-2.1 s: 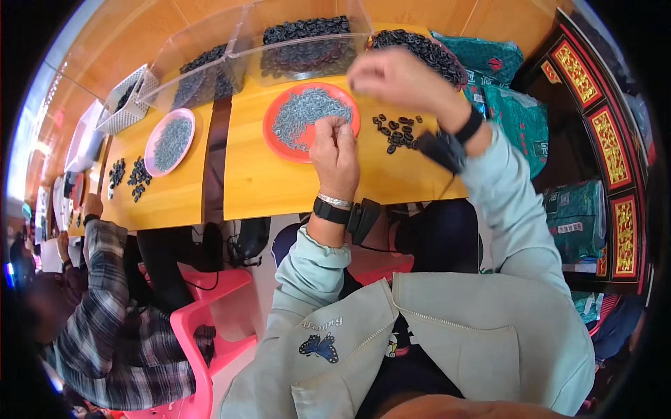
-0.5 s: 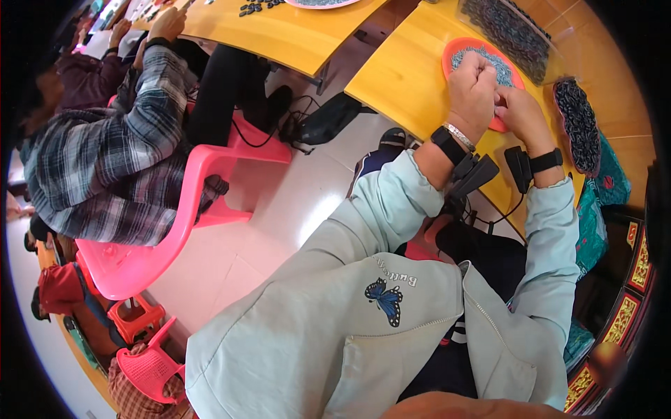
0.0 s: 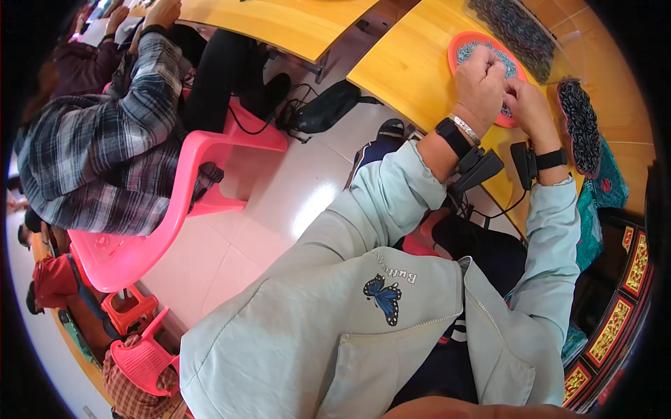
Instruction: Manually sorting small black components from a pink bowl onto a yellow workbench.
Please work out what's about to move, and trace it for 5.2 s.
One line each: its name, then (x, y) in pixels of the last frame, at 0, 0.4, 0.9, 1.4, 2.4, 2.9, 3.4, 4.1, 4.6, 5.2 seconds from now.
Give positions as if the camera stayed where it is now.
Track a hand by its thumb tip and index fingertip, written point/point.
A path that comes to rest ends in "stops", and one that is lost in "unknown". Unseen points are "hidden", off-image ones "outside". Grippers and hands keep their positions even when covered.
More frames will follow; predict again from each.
small black plastic insert: hidden hidden hidden hidden hidden hidden (542, 123) (522, 120) (521, 123) (464, 41)
left hand: (495, 64)/(496, 67) (501, 65)/(503, 69) (498, 72)/(499, 75) (503, 75)/(503, 82) (501, 76)/(503, 83) (504, 78)/(506, 85) (516, 97)/(516, 111) (516, 114)/(516, 119) (520, 128)/(515, 130) (466, 42)/(470, 49)
right hand: (506, 97)/(504, 92) (507, 85)/(505, 83) (511, 80)/(508, 75) (517, 82)/(513, 76) (550, 157)/(550, 160) (547, 160)/(550, 162) (542, 129)/(542, 123) (535, 130)/(535, 120) (526, 130)/(523, 127) (523, 100)/(520, 93)

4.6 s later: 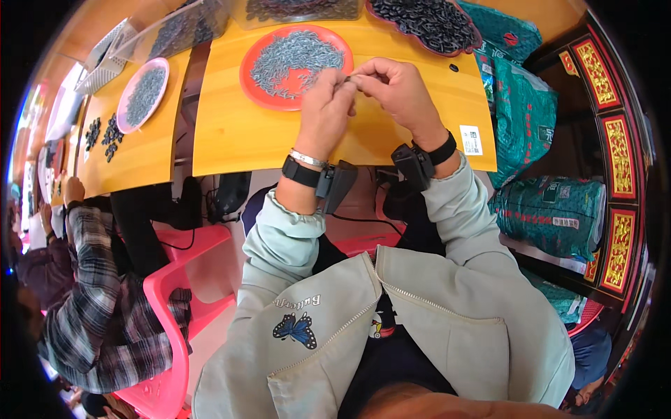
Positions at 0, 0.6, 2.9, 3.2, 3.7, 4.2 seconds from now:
small black plastic insert: (347, 80) (238, 71) (222, 78) (223, 77) (225, 76) (254, 65)
left hand: (349, 85)/(348, 91) (240, 71)/(248, 71) (213, 81)/(223, 80) (214, 79)/(223, 78) (218, 78)/(227, 77) (246, 65)/(256, 67)
right hand: (355, 81)/(354, 81) (332, 57)/(329, 53) (298, 75)/(300, 71) (299, 64)/(302, 62) (299, 62)/(305, 61) (305, 57)/(305, 53)

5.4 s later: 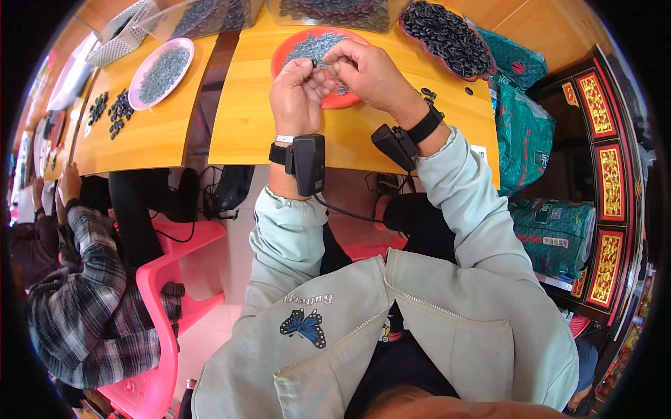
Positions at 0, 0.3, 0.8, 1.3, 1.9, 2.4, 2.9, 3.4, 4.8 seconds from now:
small black plastic insert: (313, 63) (318, 63) (281, 63) (284, 62) (305, 61) (327, 64) (338, 68) (380, 80) (384, 98)
tiny silver spring: hidden hidden hidden (341, 65) (344, 60) (343, 63) (344, 70) (408, 78) (399, 90)
left hand: (304, 63)/(310, 65) (308, 63)/(314, 66) (272, 64)/(278, 65) (274, 62)/(282, 67) (291, 61)/(297, 65) (317, 62)/(325, 67) (326, 66)/(332, 69) (375, 80)/(380, 87) (383, 100)/(381, 100)
right hand: (335, 66)/(331, 63) (332, 71)/(325, 67) (347, 58)/(355, 60) (347, 66)/(339, 64) (350, 62)/(344, 63) (349, 61)/(342, 66) (354, 73)/(347, 73) (415, 80)/(411, 78) (408, 92)/(404, 88)

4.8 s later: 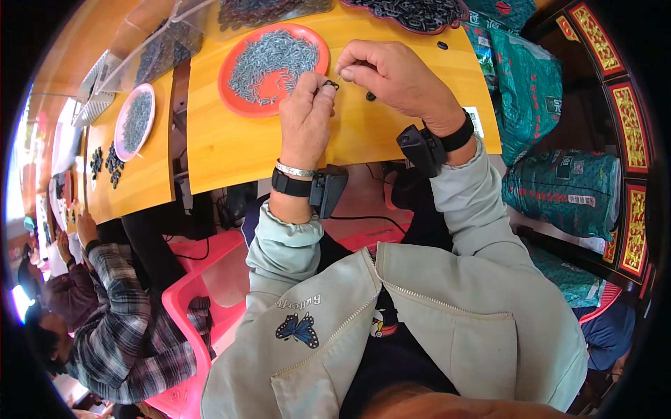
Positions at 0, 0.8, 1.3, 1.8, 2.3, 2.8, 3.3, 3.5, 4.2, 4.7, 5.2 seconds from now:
small black plastic insert: (331, 85) (331, 86) (326, 84) (318, 82) (304, 82) (307, 82) (310, 81) (311, 80) (317, 83) stops
left hand: (329, 88)/(329, 87) (328, 90)/(329, 90) (331, 88)/(332, 93) (317, 84)/(323, 91) (300, 82)/(307, 88) (304, 84)/(309, 91) (308, 82)/(313, 91) (309, 82)/(314, 91) (315, 84)/(320, 91) stops
right hand: (348, 71)/(345, 68) (341, 78)/(341, 73) (336, 79)/(344, 78) (363, 53)/(358, 55) (403, 67)/(401, 61) (383, 79)/(377, 71) (379, 72)/(375, 66) (378, 72)/(375, 67) (383, 63)/(381, 60) (368, 68)/(375, 65) (372, 68)/(370, 62)

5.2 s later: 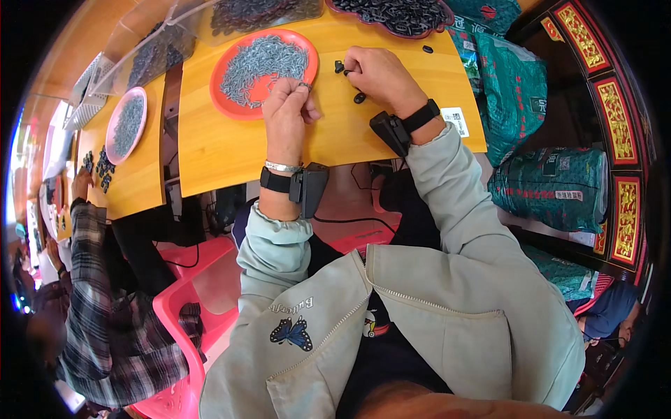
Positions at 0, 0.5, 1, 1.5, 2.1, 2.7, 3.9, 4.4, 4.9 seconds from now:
black oval plastic shell: (347, 71) (313, 82) (312, 83) (313, 82) (320, 71) (316, 84) (325, 71) (322, 77) (323, 76)
right hand: (354, 72)/(351, 66) (322, 85)/(311, 76) (320, 91)/(308, 79) (320, 87)/(311, 79) (331, 69)/(319, 65) (324, 82)/(315, 79) (334, 69)/(319, 65) (330, 74)/(317, 71) (332, 76)/(319, 72)

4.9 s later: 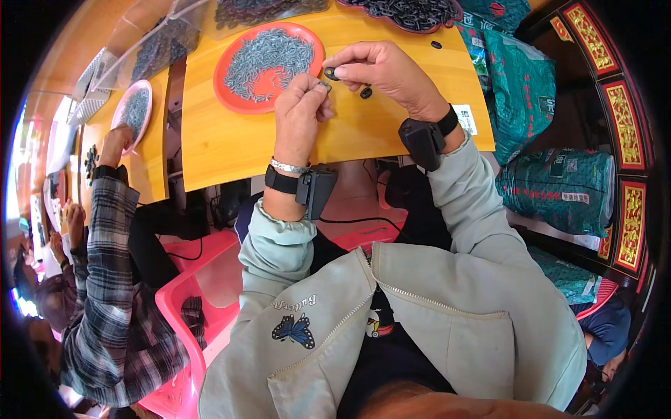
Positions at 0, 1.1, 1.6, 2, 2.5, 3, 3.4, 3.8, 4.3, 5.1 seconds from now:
small black plastic insert: (325, 86) (317, 83) (309, 85) (309, 83) (311, 86) (313, 88) (316, 83) (315, 89) hidden hidden
black oval plastic shell: (331, 73) (321, 78) (314, 80) (316, 80) (318, 85) (317, 88) (324, 82) (320, 89) (317, 85) hidden
left hand: (320, 86)/(324, 94) (315, 83)/(319, 93) (308, 87)/(314, 93) (304, 84)/(313, 92) (305, 83)/(316, 91) (305, 85)/(319, 91) (308, 84)/(324, 88) (307, 87)/(318, 87) (305, 88)/(314, 88) (269, 82)/(278, 81)
right hand: (341, 73)/(327, 68) (329, 79)/(316, 71) (321, 95)/(309, 78) (323, 93)/(313, 75) (323, 93)/(307, 77) (323, 94)/(310, 83) (327, 88)/(317, 79) (323, 92)/(308, 81) (323, 90)/(309, 79) outside

